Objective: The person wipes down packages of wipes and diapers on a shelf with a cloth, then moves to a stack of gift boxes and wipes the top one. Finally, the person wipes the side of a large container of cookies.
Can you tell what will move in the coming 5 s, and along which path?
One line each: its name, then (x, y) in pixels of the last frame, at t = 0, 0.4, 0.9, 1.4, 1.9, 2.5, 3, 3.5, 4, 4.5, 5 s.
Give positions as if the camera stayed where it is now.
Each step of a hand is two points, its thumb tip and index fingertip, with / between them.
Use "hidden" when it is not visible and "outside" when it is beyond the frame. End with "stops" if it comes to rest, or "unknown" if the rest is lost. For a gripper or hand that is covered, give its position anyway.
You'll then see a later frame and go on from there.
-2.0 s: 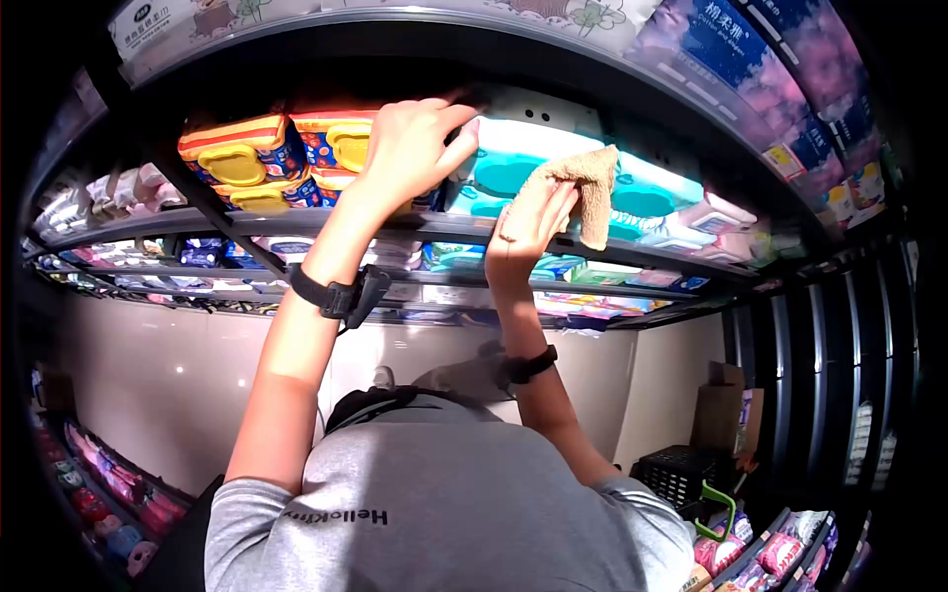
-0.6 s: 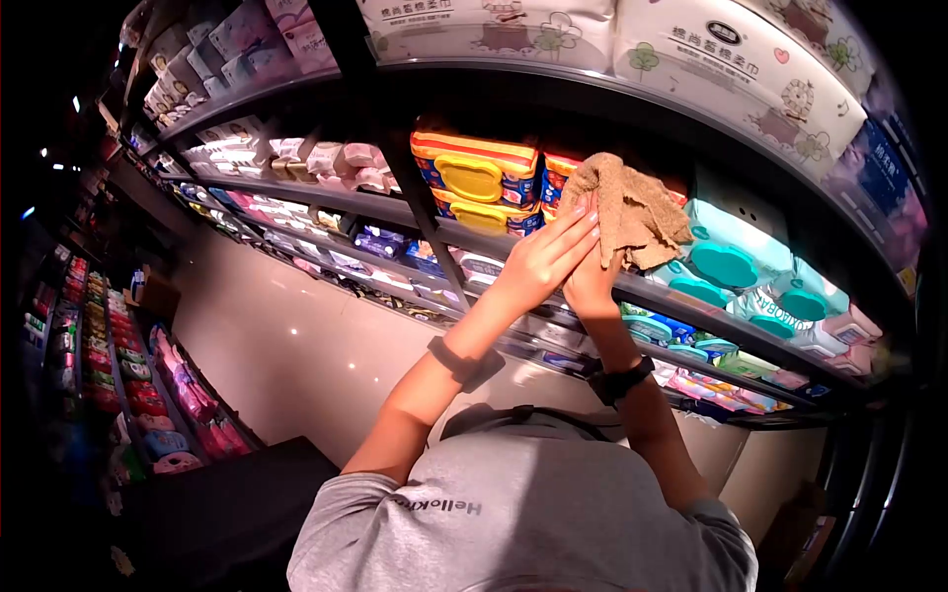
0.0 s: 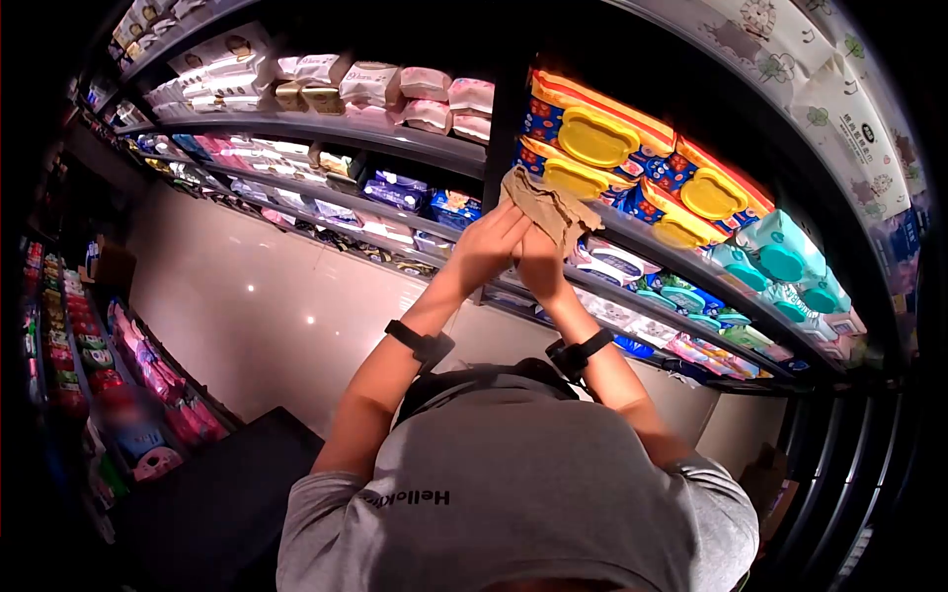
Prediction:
beige cleaning cloth: (552, 207) (482, 172) (376, 132) (293, 125) (247, 123) (224, 126) (252, 143) (256, 149) (238, 141) (243, 131) (252, 134)
white diaper pack with gold ovals: hidden (229, 79) (229, 79) (229, 79) (229, 79) (229, 79) (229, 79) (229, 79) (235, 77) (239, 73) (250, 72)
left hand: (514, 233)/(530, 211) (462, 220)/(481, 194) (352, 156)/(349, 125) (279, 137)/(273, 120) (236, 139)/(233, 123) (207, 135)/(212, 121) (241, 107)/(243, 106) (245, 113)/(247, 104) (226, 102)/(230, 88) (217, 102)/(221, 80) (221, 95)/(229, 76)
right hand: (514, 233)/(512, 217) (453, 201)/(461, 161) (354, 160)/(353, 148) (278, 147)/(277, 131) (234, 146)/(232, 128) (225, 132)/(229, 131) (262, 110)/(276, 100) (265, 109)/(283, 99) (252, 102)/(260, 96) (258, 100)/(268, 82) (261, 99)/(289, 68)

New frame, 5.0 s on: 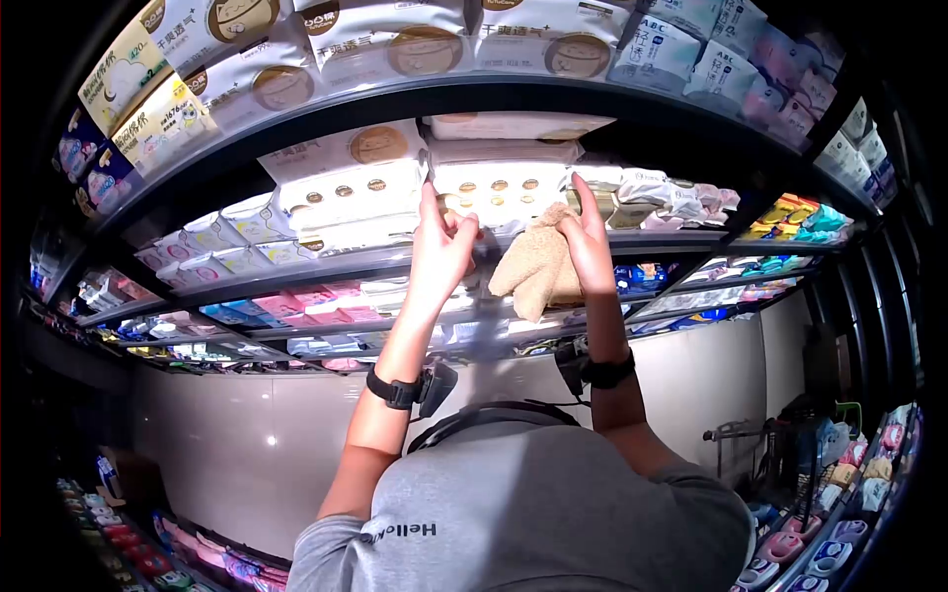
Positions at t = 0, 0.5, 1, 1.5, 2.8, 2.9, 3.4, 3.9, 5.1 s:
beige cleaning cloth: (536, 266) (538, 275) (562, 240) (555, 235) (374, 303) (365, 305) (314, 305) (235, 315) (140, 328)
white diaper pack with gold ovals: (501, 175) (502, 186) (521, 180) (521, 180) (521, 180) (521, 180) (521, 180) hidden hidden
left hand: (471, 213)/(425, 181) (472, 226)/(433, 191) (489, 194)/(505, 140) (487, 204)/(485, 151) (354, 293)/(348, 264) (344, 295)/(340, 266) (294, 305)/(292, 276) (222, 317)/(223, 292) (134, 319)/(137, 309)
right hand: (559, 217)/(571, 174) (558, 223)/(570, 179) (594, 191)/(614, 127) (587, 192)/(604, 137) (392, 284)/(378, 256) (383, 283)/(368, 257) (328, 287)/(317, 266) (246, 303)/(242, 283) (138, 321)/(137, 309)

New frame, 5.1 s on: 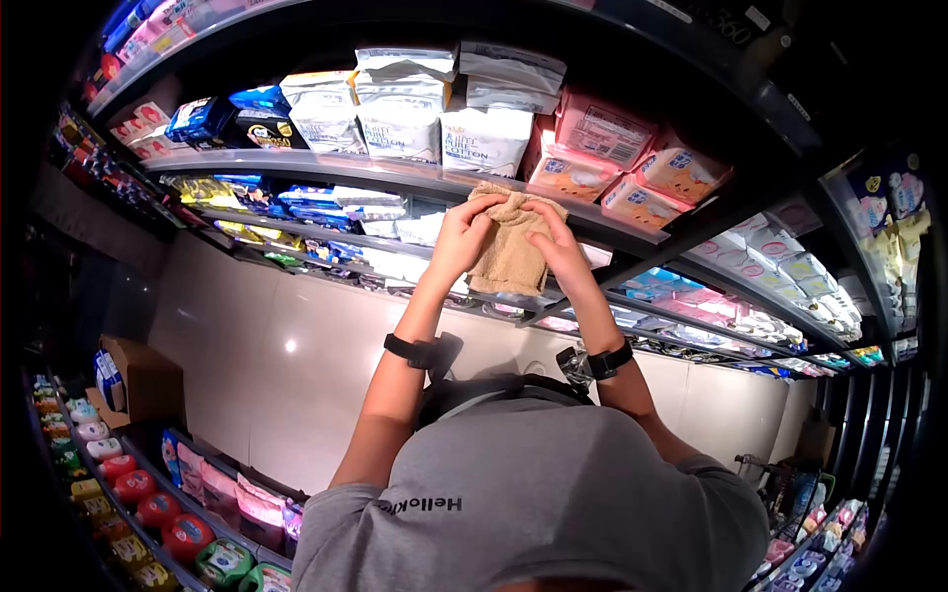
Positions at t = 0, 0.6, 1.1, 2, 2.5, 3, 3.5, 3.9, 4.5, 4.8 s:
beige cleaning cloth: (511, 241) (554, 248) (470, 227) (300, 196) (213, 191) (170, 189) (164, 190) (197, 190) (333, 204) (355, 205)
left hand: (484, 214)/(502, 200) (534, 233)/(549, 211) (434, 208)/(453, 187) (274, 183)/(293, 166) (205, 175)/(215, 164) (165, 177)/(170, 166) (159, 178)/(163, 167) (188, 174)/(195, 161) (322, 192)/(334, 164) (342, 195)/(356, 168)
right hand: (528, 231)/(521, 204) (581, 231)/(569, 218) (498, 209)/(490, 198) (319, 183)/(322, 175) (217, 174)/(222, 169) (166, 182)/(172, 171) (160, 183)/(165, 172) (200, 176)/(201, 171) (354, 173)/(347, 172) (382, 175)/(372, 175)

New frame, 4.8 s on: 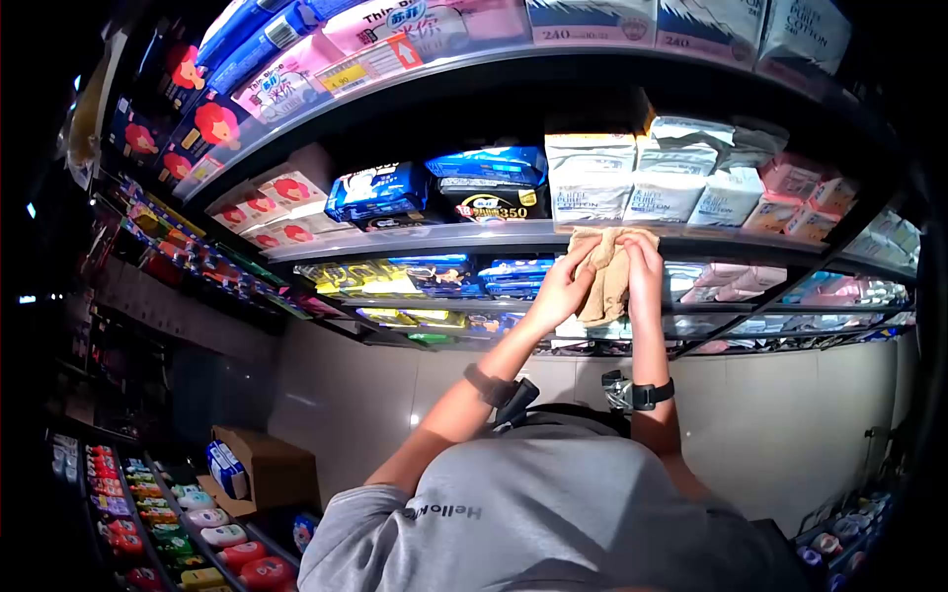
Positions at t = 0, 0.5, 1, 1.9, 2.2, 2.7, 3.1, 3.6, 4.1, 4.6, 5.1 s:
beige cleaning cloth: (607, 272) (521, 264) (562, 273) (554, 312) (499, 306) (387, 269) (318, 269) (275, 293) (204, 337) (169, 359) (153, 358)
left hand: (593, 264)/(598, 235) (488, 256)/(482, 220) (524, 291)/(513, 236) (493, 222)/(505, 226) (410, 260)/(421, 266) (354, 265)/(351, 251) (304, 272)/(298, 254) (267, 297)/(274, 288) (201, 336)/(204, 333) (166, 362)/(170, 360) (154, 365)/(154, 361)
right hand: (629, 238)/(617, 239) (545, 268)/(598, 217) (578, 252)/(574, 231) (639, 277)/(583, 263) (569, 262)/(522, 260) (420, 263)/(413, 252) (334, 273)/(321, 246) (284, 288)/(270, 274) (202, 326)/(202, 324) (164, 351)/(165, 349) (152, 350)/(148, 345)

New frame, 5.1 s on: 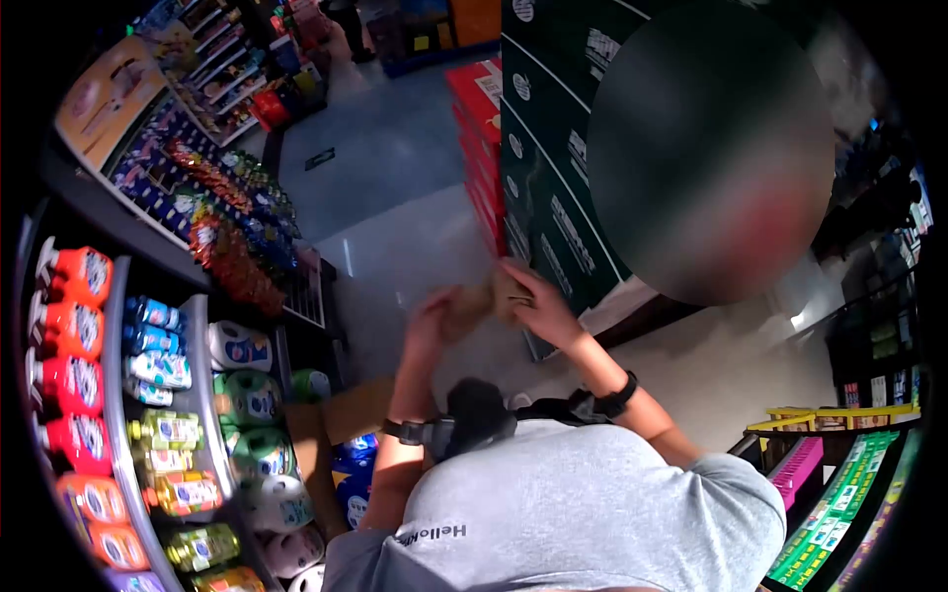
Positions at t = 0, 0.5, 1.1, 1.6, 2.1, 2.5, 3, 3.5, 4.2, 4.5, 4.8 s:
beige cleaning cloth: (477, 303) (445, 109) (488, 95) (486, 80) (477, 79) (487, 85) (483, 88) (472, 85) (482, 90) (476, 95) (490, 108)
left hand: (446, 301)/(456, 284) (422, 100)/(435, 93) (495, 97)/(506, 82) (481, 83)/(500, 70) (467, 82)/(489, 72) (488, 86)/(507, 74) (484, 85)/(503, 72) (466, 85)/(485, 71) (482, 90)/(498, 74) (475, 99)/(493, 82) (487, 112)/(507, 95)
right hand: (513, 302)/(505, 258) (471, 123)/(474, 89) (476, 112)/(497, 94) (468, 91)/(494, 75) (459, 86)/(483, 78) (485, 84)/(506, 79) (488, 91)/(504, 82) (470, 90)/(488, 80) (487, 90)/(502, 81) (479, 97)/(495, 87) (493, 112)/(510, 101)

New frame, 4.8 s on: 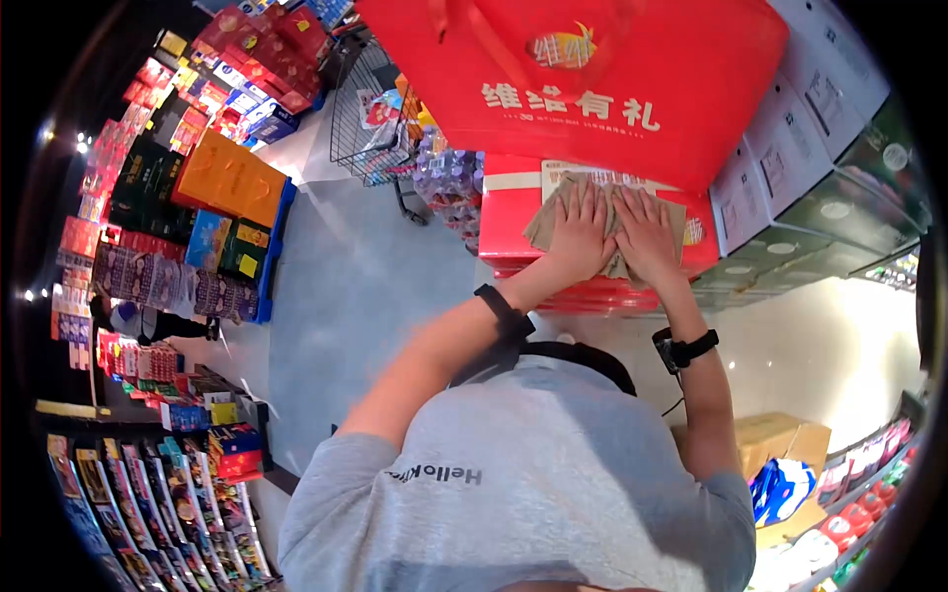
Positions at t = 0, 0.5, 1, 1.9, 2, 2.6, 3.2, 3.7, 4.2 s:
beige cleaning cloth: (606, 226) (539, 222) (559, 222) (544, 220) (548, 225) (555, 224) stops
left hand: (612, 235)/(600, 191) (534, 223)/(520, 186) (561, 226)/(556, 181) (532, 234)/(508, 200) (534, 240)/(511, 205) (538, 257)/(539, 238) (536, 255)/(531, 247) (537, 260)/(536, 237) (498, 260)/(506, 234)
right hand: (618, 227)/(615, 194) (540, 219)/(540, 186) (567, 220)/(574, 198) (546, 223)/(547, 186) (549, 232)/(547, 195) (619, 230)/(614, 213) (629, 196)/(627, 191) (627, 213)/(626, 202) (618, 268)/(610, 230)

